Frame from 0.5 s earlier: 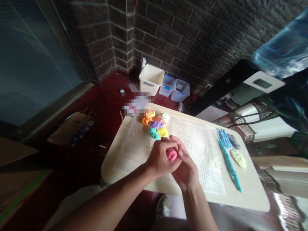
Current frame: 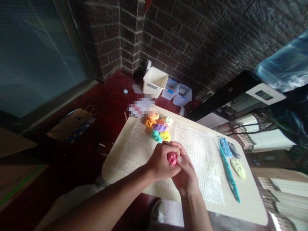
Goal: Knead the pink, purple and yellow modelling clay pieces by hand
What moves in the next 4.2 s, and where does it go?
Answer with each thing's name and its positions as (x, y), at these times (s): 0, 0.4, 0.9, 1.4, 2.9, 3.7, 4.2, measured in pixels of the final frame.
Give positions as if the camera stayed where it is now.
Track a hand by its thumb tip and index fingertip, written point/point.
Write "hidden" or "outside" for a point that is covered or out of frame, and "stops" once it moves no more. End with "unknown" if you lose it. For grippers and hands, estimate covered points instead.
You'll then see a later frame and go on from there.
pink modelling clay lump: (172, 158) (175, 163) (175, 164) (174, 157) (175, 155) (175, 154) (180, 154)
left hand: (180, 161)/(176, 165) (175, 164)/(173, 166) (177, 165)/(174, 168) (177, 161)/(171, 164) (178, 159)/(178, 161) (177, 160)/(173, 161) (185, 162)/(187, 156)
right hand: (177, 155)/(172, 143) (177, 156)/(170, 146) (175, 156)/(169, 147) (180, 156)/(174, 145) (172, 158)/(172, 154) (172, 157)/(173, 151) (176, 155)/(181, 150)

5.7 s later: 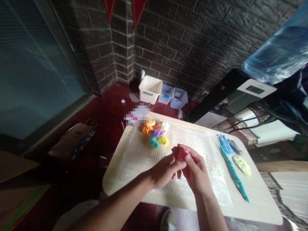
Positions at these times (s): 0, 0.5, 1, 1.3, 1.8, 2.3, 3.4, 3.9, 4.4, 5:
pink modelling clay lump: (181, 154) (182, 159) (169, 159) (167, 159) (167, 158) (173, 158) (175, 157) (166, 159) (165, 161) (166, 166)
left hand: (189, 162)/(186, 169) (188, 156)/(186, 169) (167, 143)/(169, 162) (164, 138)/(171, 153) (163, 140)/(165, 162) (169, 146)/(175, 160) (171, 148)/(175, 157) (163, 140)/(168, 156) (166, 144)/(165, 155) (170, 149)/(168, 160)
right hand: (185, 154)/(179, 146) (187, 152)/(178, 147) (175, 160)/(170, 152) (169, 163)/(168, 156) (170, 160)/(168, 152) (177, 154)/(173, 154) (174, 156)/(173, 154) (167, 161)/(164, 153) (170, 161)/(165, 159) (171, 157)/(170, 167)

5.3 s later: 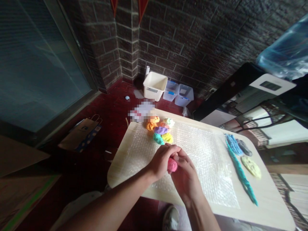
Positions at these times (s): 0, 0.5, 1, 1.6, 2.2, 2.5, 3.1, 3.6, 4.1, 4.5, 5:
pink modelling clay lump: (172, 166) (168, 160) (169, 157) (168, 156) (167, 158) (167, 157) (171, 160) (171, 158) (178, 150) (181, 149) (182, 145)
left hand: (177, 145)/(174, 164) (174, 143)/(171, 158) (171, 142)/(169, 151) (167, 141)/(168, 156) (166, 140)/(170, 156) (164, 141)/(172, 154) (170, 142)/(174, 154) (168, 137)/(169, 156) (184, 146)/(182, 152) (187, 151)/(187, 148) (187, 150)/(182, 140)
right hand: (176, 154)/(173, 154) (175, 159)/(171, 156) (169, 161)/(168, 150) (172, 158)/(171, 151) (174, 157)/(169, 149) (167, 162)/(166, 151) (174, 155)/(171, 161) (170, 162)/(166, 153) (185, 151)/(184, 143) (188, 152)/(188, 144) (186, 152)/(185, 146)

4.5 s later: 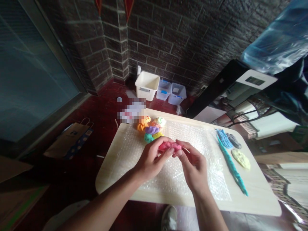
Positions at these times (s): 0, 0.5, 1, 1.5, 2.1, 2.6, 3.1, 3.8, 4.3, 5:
pink modelling clay lump: (170, 148) (171, 143) (164, 140) (162, 148) (170, 150) (172, 145) (172, 149) (169, 156) (165, 155) (170, 157)
left hand: (175, 149)/(176, 146) (175, 148)/(172, 139) (168, 141)/(167, 135) (176, 152)/(168, 145) (171, 143)/(174, 140) (176, 151)/(176, 139) (175, 147)/(178, 141) (176, 158)/(173, 164) (177, 165)/(170, 163) (179, 166)/(173, 145)
right hand: (177, 150)/(177, 142) (175, 150)/(174, 144) (177, 152)/(178, 144) (185, 149)/(181, 144) (176, 149)/(176, 145) (174, 154)/(176, 150) (175, 152)/(176, 148) (177, 157)/(168, 155) (173, 164)/(163, 150) (173, 153)/(170, 155)

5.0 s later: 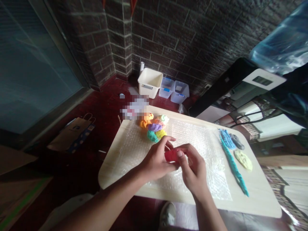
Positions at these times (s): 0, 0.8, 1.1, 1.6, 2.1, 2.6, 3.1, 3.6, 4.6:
pink modelling clay lump: (173, 155) (173, 160) (174, 161) (175, 163) (176, 165) (173, 160) (169, 156) (186, 154) (185, 155)
left hand: (182, 164)/(176, 143) (172, 151)/(171, 159) (171, 150)/(170, 163) (173, 152)/(171, 162) (174, 152)/(172, 168) (176, 156)/(172, 167) (169, 147)/(170, 157) (164, 139)/(169, 145) (167, 141)/(171, 150)
right hand: (177, 151)/(173, 153) (175, 149)/(171, 166) (176, 148)/(171, 166) (174, 146)/(172, 163) (186, 146)/(172, 144) (175, 151)/(163, 150) (168, 155)/(166, 142) (173, 148)/(178, 155) (171, 148)/(178, 160)

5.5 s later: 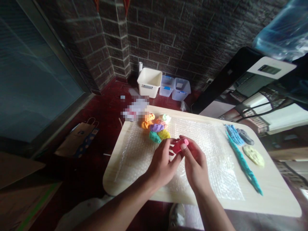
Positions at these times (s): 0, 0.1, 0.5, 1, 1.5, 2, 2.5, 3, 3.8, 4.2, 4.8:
pink modelling clay lump: (180, 146) (180, 146) (178, 149) (177, 150) (175, 151) (178, 154) (172, 164) (172, 161) (167, 162) (167, 164) (167, 153)
left hand: (184, 151)/(182, 144) (184, 151)/(184, 143) (184, 149)/(185, 150) (182, 151)/(182, 153) (181, 148)/(182, 154) (181, 146)/(181, 156) (178, 157)/(177, 158) (179, 155)/(179, 157) (167, 134)/(171, 152) (167, 133)/(166, 155) (171, 136)/(166, 154)
right hand: (184, 144)/(180, 138) (182, 145)/(180, 139) (186, 145)/(179, 139) (182, 146)/(176, 142) (182, 148)/(178, 141) (181, 153)/(176, 141) (167, 164)/(168, 145) (168, 165)/(168, 143) (164, 166)/(160, 148) (165, 167)/(161, 149) (171, 165)/(173, 140)

